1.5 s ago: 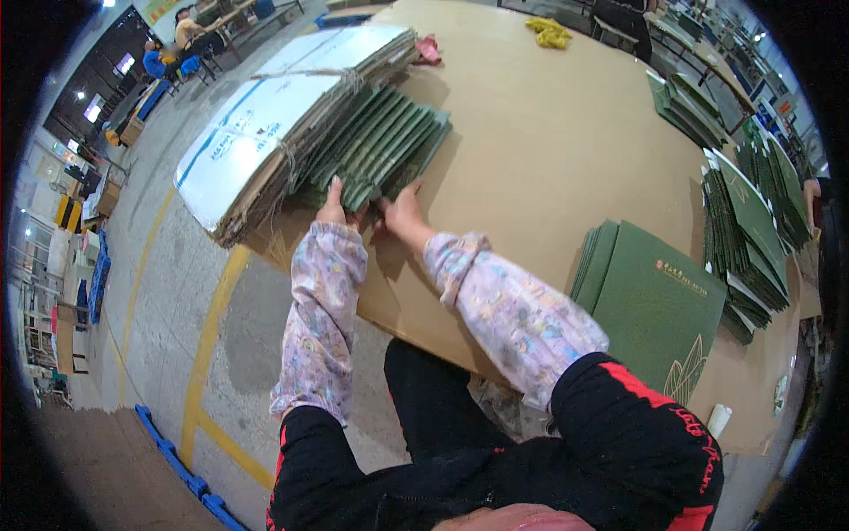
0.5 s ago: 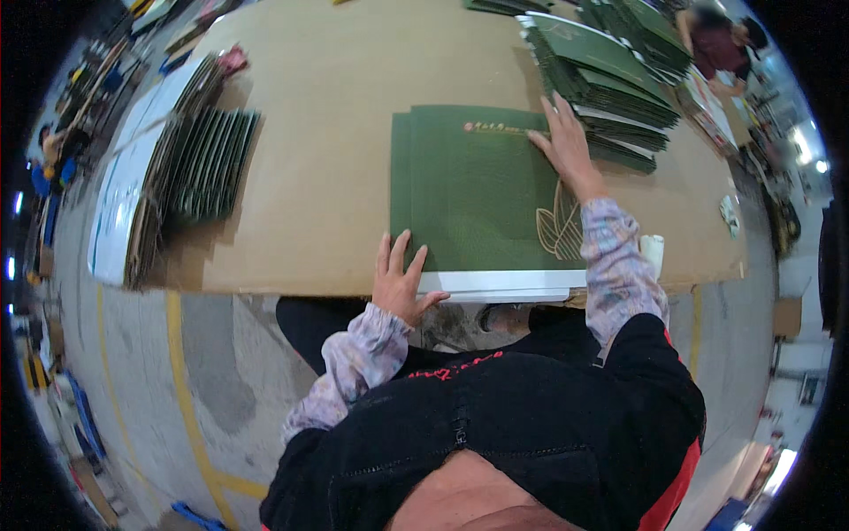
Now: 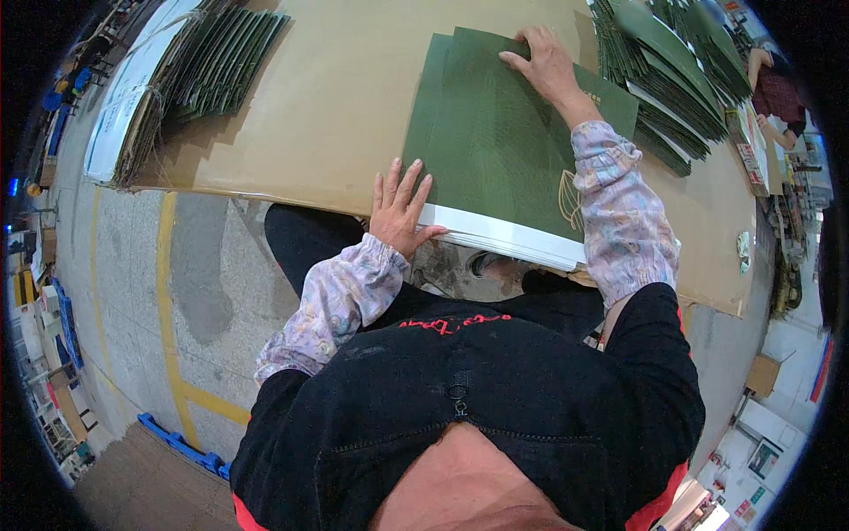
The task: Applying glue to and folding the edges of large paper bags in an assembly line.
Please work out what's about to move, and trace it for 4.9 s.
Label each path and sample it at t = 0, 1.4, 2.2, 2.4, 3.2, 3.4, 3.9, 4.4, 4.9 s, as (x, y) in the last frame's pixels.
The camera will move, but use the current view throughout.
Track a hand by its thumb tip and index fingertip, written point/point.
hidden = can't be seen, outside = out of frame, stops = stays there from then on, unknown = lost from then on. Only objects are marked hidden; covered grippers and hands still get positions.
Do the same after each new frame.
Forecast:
green paper bag with gold flower print: (517, 149) (536, 146) (515, 150) (513, 148) (543, 166) (540, 169) (544, 181) (526, 189) (524, 193)
left hand: (443, 231)/(426, 178) (437, 193)/(431, 158) (491, 200)/(428, 138) (477, 180)/(448, 133) (457, 214)/(457, 160) (451, 219)/(454, 177) (468, 223)/(469, 188) (459, 224)/(464, 190) (468, 231)/(466, 208)
right hand: (504, 53)/(518, 36) (474, 30)/(494, 29) (452, 13)/(467, 28) (438, 16)/(444, 25) (450, 123)/(467, 123) (450, 126)/(471, 129) (482, 125)/(484, 123) (484, 129)/(483, 123) (486, 134)/(492, 134)

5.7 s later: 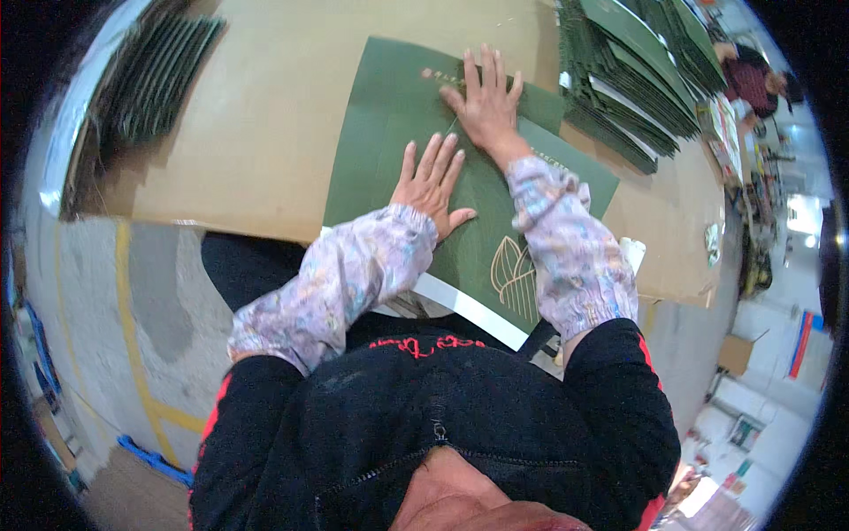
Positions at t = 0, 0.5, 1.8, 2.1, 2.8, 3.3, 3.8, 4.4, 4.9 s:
green paper bag with gold flower print: (504, 228) (484, 224) (448, 172) (446, 170) (446, 173) (445, 173) (447, 179) (452, 182) (449, 190)
left hand: (472, 212)/(459, 153) (437, 208)/(420, 157) (415, 206)/(393, 153) unknown
right hand: (451, 93)/(472, 58) (455, 146)/(470, 101) (522, 241)/(523, 238) (520, 227)/(525, 227) (531, 97)/(539, 103) (520, 107)/(534, 90) (481, 122)/(516, 88) (474, 242)/(495, 199) (516, 294)/(507, 254)

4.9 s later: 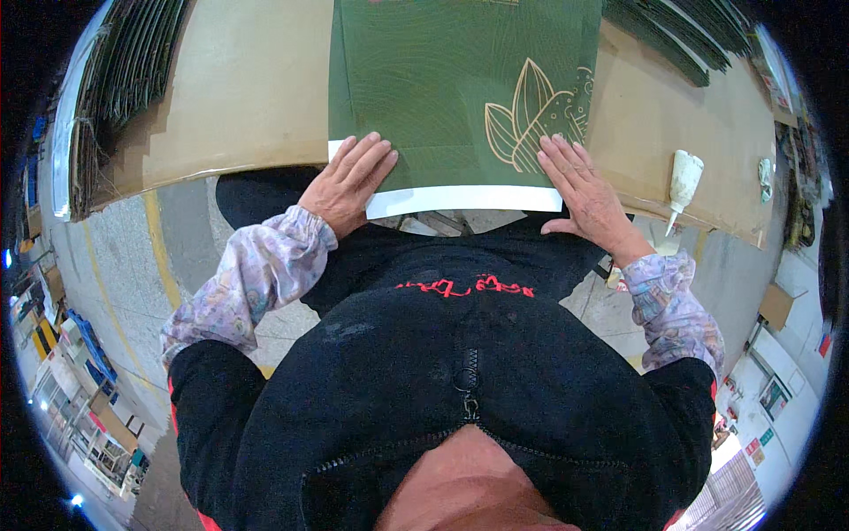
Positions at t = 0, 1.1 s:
right hand: (556, 203)/(541, 156) (562, 173)/(575, 135)

